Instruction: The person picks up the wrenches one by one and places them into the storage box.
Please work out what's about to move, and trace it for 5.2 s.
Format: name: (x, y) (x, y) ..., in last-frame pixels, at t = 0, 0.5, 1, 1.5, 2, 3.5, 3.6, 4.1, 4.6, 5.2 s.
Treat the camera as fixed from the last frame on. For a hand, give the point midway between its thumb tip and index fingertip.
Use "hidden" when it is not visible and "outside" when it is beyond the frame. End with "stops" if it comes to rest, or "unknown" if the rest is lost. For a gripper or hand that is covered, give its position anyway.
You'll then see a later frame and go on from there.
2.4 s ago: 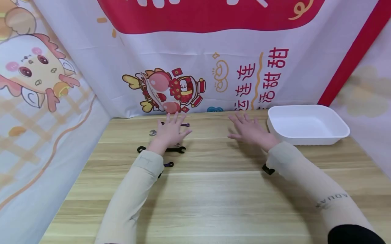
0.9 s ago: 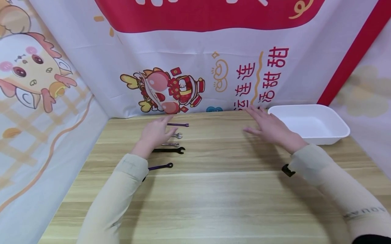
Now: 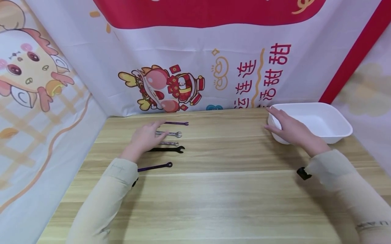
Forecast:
white plastic storage box: (310, 123) (310, 123) (310, 123) (310, 123) (309, 123) (295, 125) (294, 125) (287, 125) (282, 125) (277, 125)
left hand: (164, 126) (162, 131) (160, 139) (158, 145) (156, 147) (155, 148) stops
right hand: (261, 117) (267, 122) (269, 126) (271, 128) (271, 129) (257, 132) (256, 132) (249, 132) (245, 133) (240, 133)

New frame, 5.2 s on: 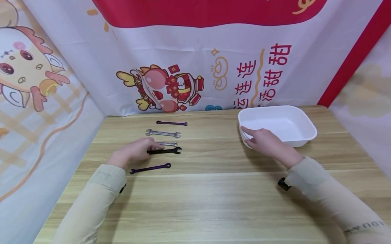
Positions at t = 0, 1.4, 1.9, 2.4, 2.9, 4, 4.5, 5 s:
white plastic storage box: (277, 126) (264, 128) (259, 129) (253, 130) (248, 130) (241, 131) (238, 132) (236, 132)
right hand: (240, 134) (228, 136) (222, 137) (215, 139) (209, 139) (202, 141) (200, 140) (197, 141)

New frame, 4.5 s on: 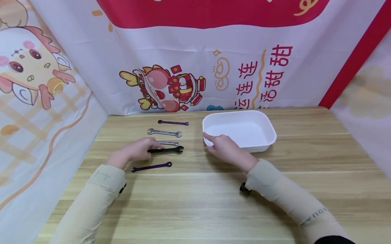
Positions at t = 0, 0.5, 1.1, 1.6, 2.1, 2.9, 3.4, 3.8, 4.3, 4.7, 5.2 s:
black wrench: (159, 150) (159, 150) (160, 150) (160, 149) (161, 149) (162, 146) (164, 143) (166, 140) (170, 133) (180, 128) (190, 126)
left hand: (154, 151) (154, 151) (154, 151) (154, 151) (155, 149) (156, 147) (157, 144) (160, 141) (164, 135) (174, 130) (185, 129)
right hand: (201, 140) (198, 141) (197, 141) (197, 143) (199, 142) (226, 131) (245, 128) (254, 129) (256, 130) unknown

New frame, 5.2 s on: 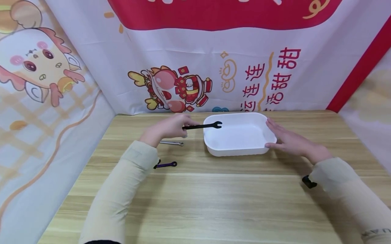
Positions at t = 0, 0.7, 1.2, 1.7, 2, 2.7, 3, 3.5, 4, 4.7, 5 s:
black wrench: (196, 127) (208, 123) (218, 123) (229, 124) (234, 126) (242, 131) (241, 134) (238, 139) (238, 141) stops
left hand: (190, 129) (202, 126) (211, 126) (221, 126) (225, 129) (234, 133) (234, 136) (233, 140) (233, 142) stops

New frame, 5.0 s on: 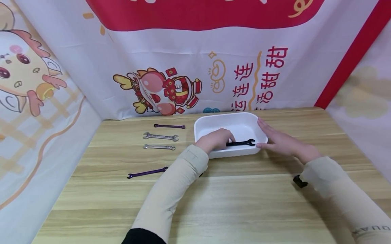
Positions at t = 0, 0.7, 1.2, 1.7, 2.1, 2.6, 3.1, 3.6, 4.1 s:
left hand: (227, 144) (226, 143) (229, 136) (223, 128) (216, 128) (200, 124) (185, 123) (171, 128) (164, 137)

